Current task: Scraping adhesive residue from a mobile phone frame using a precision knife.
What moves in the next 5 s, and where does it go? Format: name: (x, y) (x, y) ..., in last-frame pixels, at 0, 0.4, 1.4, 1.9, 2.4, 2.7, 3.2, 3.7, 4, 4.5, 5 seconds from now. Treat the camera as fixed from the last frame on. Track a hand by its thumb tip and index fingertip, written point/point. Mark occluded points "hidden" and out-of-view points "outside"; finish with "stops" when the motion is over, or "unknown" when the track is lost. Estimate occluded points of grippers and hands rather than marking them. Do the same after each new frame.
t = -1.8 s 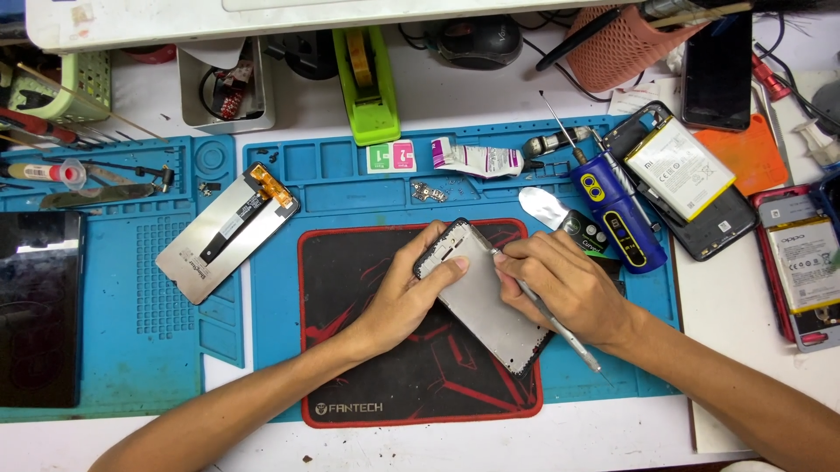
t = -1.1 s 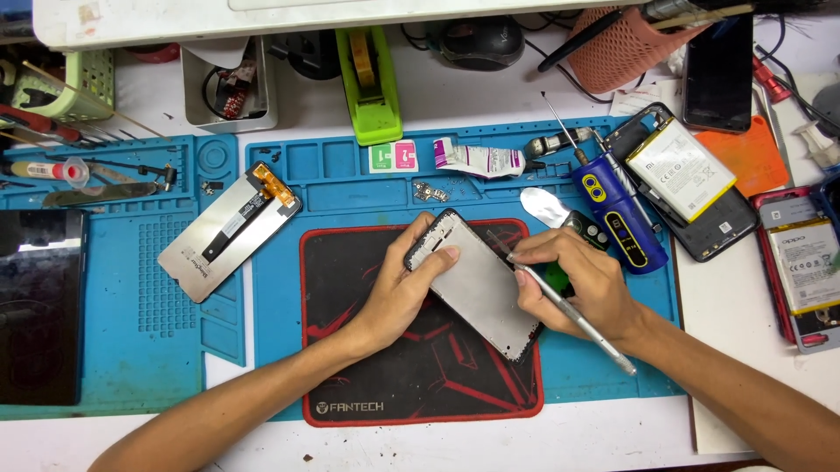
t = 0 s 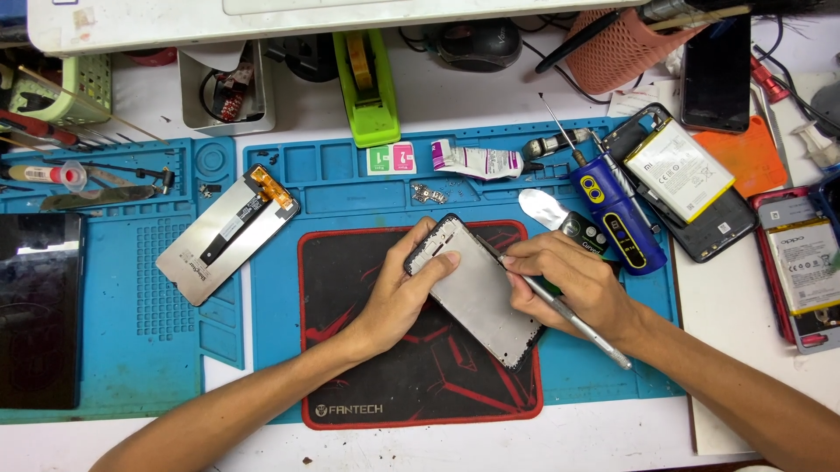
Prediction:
metal precision knife: (556, 304) (558, 307) (561, 310) (554, 304) (561, 310) (563, 315) (557, 326) (553, 319) (544, 315) (552, 324) (554, 331)
left hand: (457, 254)/(457, 258) (457, 257)/(457, 259) (464, 258)/(463, 258) (467, 263)/(468, 263) (465, 257)/(466, 259) (465, 258)/(464, 258) (444, 241)/(444, 242) (447, 245)/(445, 245) (457, 254)/(454, 259) (463, 258)/(462, 260) (467, 264)/(467, 263)

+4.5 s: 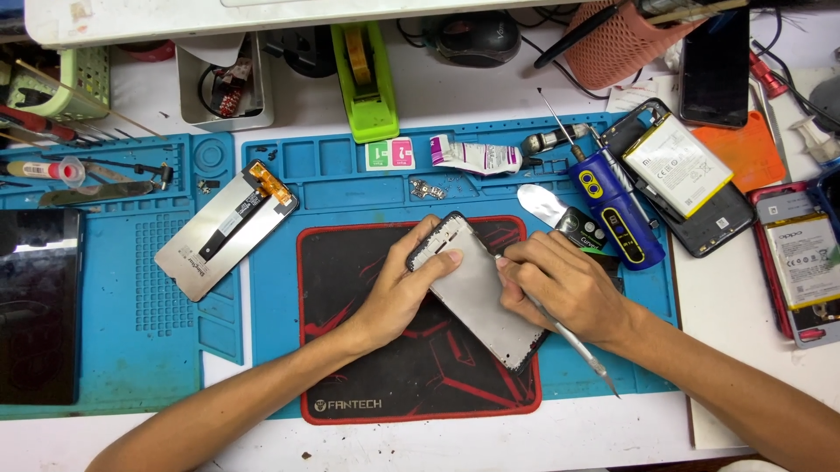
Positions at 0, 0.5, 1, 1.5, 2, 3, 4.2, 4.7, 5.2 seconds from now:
silver and black phone frame: (476, 291) (481, 297) (481, 303) (482, 305) (484, 307) (481, 294) (473, 281) (474, 284) (483, 302)
metal precision knife: (550, 319) (552, 326) (547, 316) (547, 311) (550, 314) (565, 328) (555, 309) (545, 305) (545, 302)
left hand: (461, 253)/(460, 255) (465, 258)/(465, 258) (468, 263)/(468, 261) (472, 266)/(472, 261) (474, 268)/(474, 263) (463, 251)/(464, 254) (452, 241)/(450, 244) (454, 245)/(452, 248) (471, 262)/(467, 262)

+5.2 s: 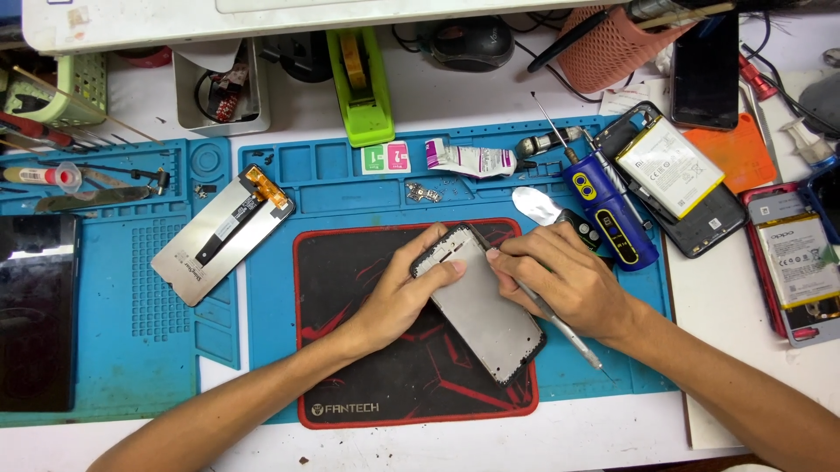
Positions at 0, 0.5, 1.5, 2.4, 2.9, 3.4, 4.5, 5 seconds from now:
silver and black phone frame: (478, 303) (477, 313) (479, 313) (478, 301) (494, 315) (490, 315) (459, 272) (459, 276)
metal precision knife: (539, 303) (562, 274) (571, 275) (562, 300) (563, 290) (566, 276) (547, 319) (539, 314)
left hand: (465, 264)/(461, 264) (467, 272)/(467, 267) (464, 261)/(460, 257) (466, 255)/(460, 256) (485, 282)/(478, 275) (473, 279)/(473, 270) (436, 247)/(433, 239) (435, 250)/(432, 243)
right hand: (498, 259)/(501, 270) (523, 238)/(506, 231) (535, 235)/(520, 234) (497, 286)/(538, 276) (499, 253)/(538, 265) (532, 215)/(557, 256) (498, 275)/(499, 277) (496, 272)/(505, 282)

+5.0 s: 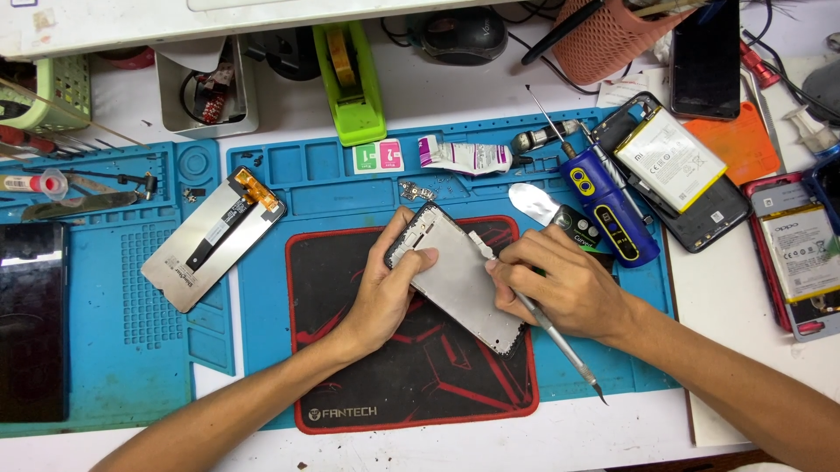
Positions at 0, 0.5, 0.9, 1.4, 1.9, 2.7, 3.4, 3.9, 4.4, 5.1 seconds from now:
silver and black phone frame: (455, 278) (451, 280) (450, 279) (454, 282) (453, 287) (457, 303) (451, 312) (454, 300) (460, 304) (457, 295)
metal precision knife: (538, 316) (544, 317) (542, 316) (533, 302) (542, 311) (536, 302) (546, 301) (539, 308) (530, 308) (528, 314)
left hand: (430, 252)/(427, 244) (431, 234)/(430, 241) (432, 234)/(433, 242) (435, 237)/(434, 249) (436, 240)/(435, 252) (453, 256)/(450, 267) (451, 261)/(447, 268) (444, 253)/(442, 262) (457, 258)/(455, 265) (445, 250)/(441, 260)

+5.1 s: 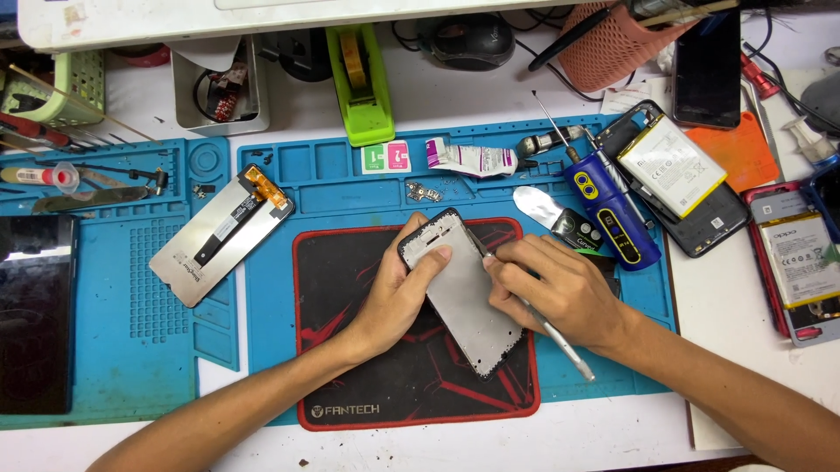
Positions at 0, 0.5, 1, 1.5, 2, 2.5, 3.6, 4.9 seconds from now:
silver and black phone frame: (462, 292) (463, 305) (453, 306) (454, 307) (444, 315) (435, 322) (440, 315) (430, 323)
metal precision knife: (532, 312) (546, 298) (545, 306) (542, 305) (543, 312) (574, 294) (564, 306) (572, 311)
left hand: (451, 248)/(447, 258) (456, 251)/(452, 258) (450, 249)/(448, 256) (453, 251)/(451, 256) (464, 262)/(457, 258) (465, 279)/(465, 262) (472, 266)/(471, 265) (470, 273)/(465, 245)
right hand: (490, 269)/(508, 288) (498, 253)/(498, 265) (497, 259)/(496, 266) (493, 257)/(497, 266) (493, 264)/(498, 272) (509, 263)/(504, 268) (503, 263)/(508, 272) (511, 268)/(515, 284)

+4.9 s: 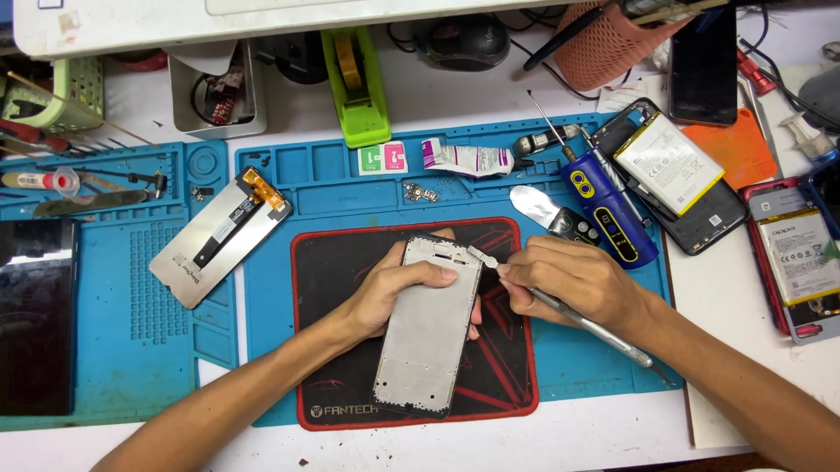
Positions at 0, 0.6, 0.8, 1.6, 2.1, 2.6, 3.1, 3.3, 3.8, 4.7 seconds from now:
silver and black phone frame: (428, 326) (429, 331) (428, 330) (437, 349) (432, 349) (427, 349) (432, 351) (431, 351) (437, 330) (442, 321)
metal precision knife: (570, 313) (563, 312) (579, 315) (551, 333) (549, 332) (552, 331) (553, 334) (546, 328) (564, 323) (550, 309)
left hand: (466, 277)/(462, 248) (464, 285)/(464, 251) (464, 287)/(468, 259) (487, 326)/(499, 309) (482, 323)/(494, 307) (483, 324)/(493, 307) (487, 330)/(497, 306) (485, 331)/(495, 309) (496, 312)/(500, 296) (477, 274)/(471, 276)
right hand: (508, 271)/(512, 287) (501, 273)/(505, 287) (509, 272)/(513, 288) (489, 290)/(493, 300) (487, 292)/(489, 300) (488, 292)/(493, 302) (492, 293)/(495, 303) (486, 295)/(490, 300) (501, 276)/(508, 286) (499, 268)/(501, 263)

